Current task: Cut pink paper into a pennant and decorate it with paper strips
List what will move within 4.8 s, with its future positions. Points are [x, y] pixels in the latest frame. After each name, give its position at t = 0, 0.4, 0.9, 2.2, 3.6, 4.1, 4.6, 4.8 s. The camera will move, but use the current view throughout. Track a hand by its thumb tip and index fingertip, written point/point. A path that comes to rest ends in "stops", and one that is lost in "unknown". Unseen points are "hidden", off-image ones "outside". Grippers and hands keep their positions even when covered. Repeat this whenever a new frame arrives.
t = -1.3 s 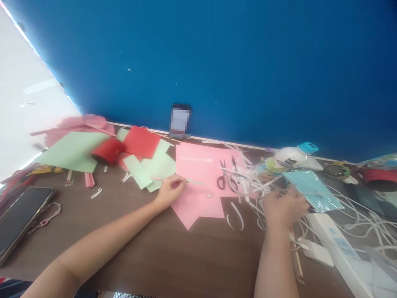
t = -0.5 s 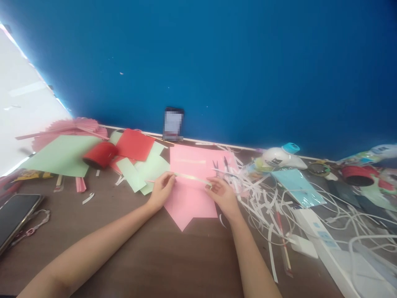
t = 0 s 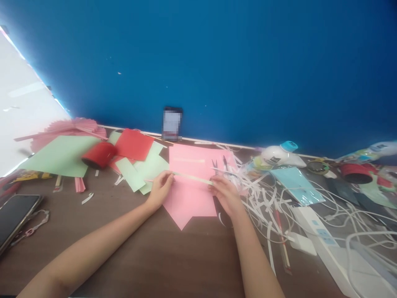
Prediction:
thin light green paper strip: [191, 178] [192, 177] [193, 178] [186, 199] [177, 207] stops
left hand: [172, 176]/[174, 178] [172, 176]/[174, 179] [174, 177]/[175, 181] [170, 220]/[181, 213] [166, 218]/[174, 215] stops
right hand: [214, 183]/[214, 178] [214, 181]/[216, 178] [217, 181]/[214, 177] [189, 197]/[192, 201] [178, 203]/[186, 212] [178, 204]/[182, 212] [179, 202]/[187, 212] [179, 204]/[190, 213]

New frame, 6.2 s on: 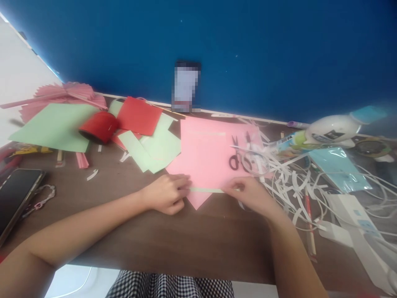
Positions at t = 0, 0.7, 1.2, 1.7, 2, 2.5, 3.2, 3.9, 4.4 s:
left hand: [180, 199]/[185, 195] [180, 198]/[186, 195] [180, 198]/[187, 195] [180, 199]/[186, 195] [180, 198]/[187, 194] [180, 199]/[186, 195] [179, 198]/[186, 195] [180, 197]/[185, 195] [183, 203]/[196, 193]
right hand: [223, 188]/[225, 192] [223, 188]/[226, 193] [224, 187]/[226, 192] [234, 188]/[235, 193] [233, 188]/[238, 197] [232, 188]/[237, 197] [236, 188]/[246, 193] [221, 206]/[223, 187] [204, 209]/[205, 187]

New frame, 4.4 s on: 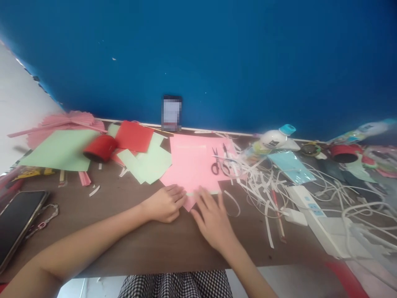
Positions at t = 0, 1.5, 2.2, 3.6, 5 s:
left hand: [178, 207]/[187, 197] [179, 202]/[184, 196] [182, 206]/[190, 194] [188, 159]/[185, 148] [160, 148]/[162, 140]
right hand: [195, 209]/[195, 191] [223, 193]/[217, 183] [192, 154]/[190, 148] [205, 156]/[202, 150] [210, 153]/[205, 148]

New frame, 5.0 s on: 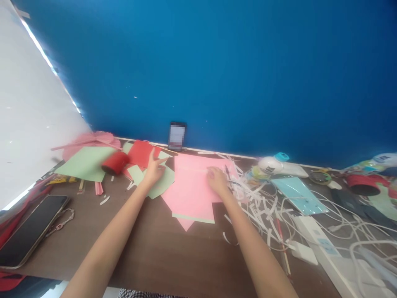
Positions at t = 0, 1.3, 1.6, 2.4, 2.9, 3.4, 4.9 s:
thin light green paper strip: [193, 219] hidden hidden [171, 152] hidden hidden [205, 222]
pink paper pennant: [194, 204] [190, 189] [185, 179] [158, 162] [196, 213] hidden [203, 217]
large pink paper sheet: [188, 196] [188, 196] [188, 196] [197, 187] [198, 187] [197, 193] [197, 186]
wide light green paper strip: [136, 175] [136, 175] [136, 175] [136, 175] [136, 175] [136, 174] [191, 194]
left hand: [164, 166]/[166, 159] [177, 197]/[182, 197] [172, 191]/[178, 189] [153, 182]/[151, 170] [191, 230]/[199, 225] [150, 183]/[143, 169] [186, 202]/[183, 202]
right hand: [210, 174]/[205, 168] [200, 201]/[193, 199] [204, 202]/[201, 193] [204, 205]/[202, 198] [203, 206]/[202, 194] [205, 212]/[202, 205] [202, 202]/[197, 203]

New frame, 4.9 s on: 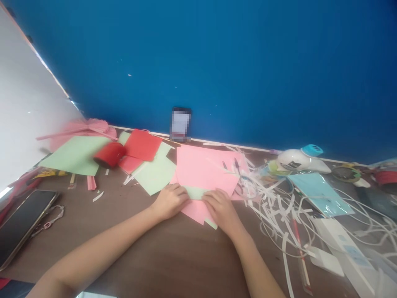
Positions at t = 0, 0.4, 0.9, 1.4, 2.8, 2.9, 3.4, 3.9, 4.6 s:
left hand: [189, 200]/[186, 200] [184, 196]/[183, 197] [182, 190]/[176, 192] [181, 185]/[170, 190] [194, 211]/[188, 200] [193, 210]/[189, 198] [190, 208]/[189, 202] [187, 210]/[190, 194] [187, 212]/[188, 195]
right hand: [207, 200]/[201, 201] [208, 199]/[205, 201] [207, 195]/[207, 197] [206, 192]/[210, 198] [205, 191]/[210, 198] [206, 191]/[211, 198] [196, 206]/[188, 194] [198, 205]/[191, 195] [195, 204]/[189, 195]

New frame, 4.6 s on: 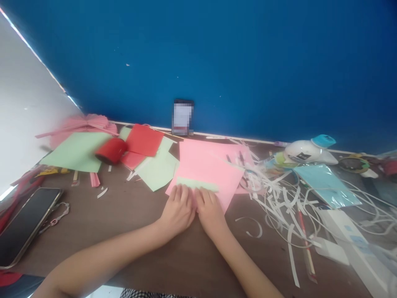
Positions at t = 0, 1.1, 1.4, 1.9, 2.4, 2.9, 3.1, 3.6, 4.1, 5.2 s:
wide light green paper strip: [197, 184] [198, 186] [201, 191] [197, 190] [196, 192] [197, 193] [204, 210] [203, 211] [197, 202] hidden
left hand: [192, 206]/[193, 190] [184, 188]/[181, 189] [191, 191]/[187, 189] [193, 191]/[187, 181] [193, 189]/[187, 184] [191, 186]/[191, 187] [195, 190]/[193, 191] [195, 193]/[195, 190] [195, 193]/[196, 184] unknown
right hand: [200, 199]/[194, 190] [204, 199]/[197, 192] [201, 196]/[202, 190] [198, 194]/[201, 200] [198, 195]/[200, 201] [196, 197]/[201, 197] [193, 202]/[198, 189] [193, 205]/[194, 201] [194, 208]/[191, 205] [215, 198]/[213, 188]

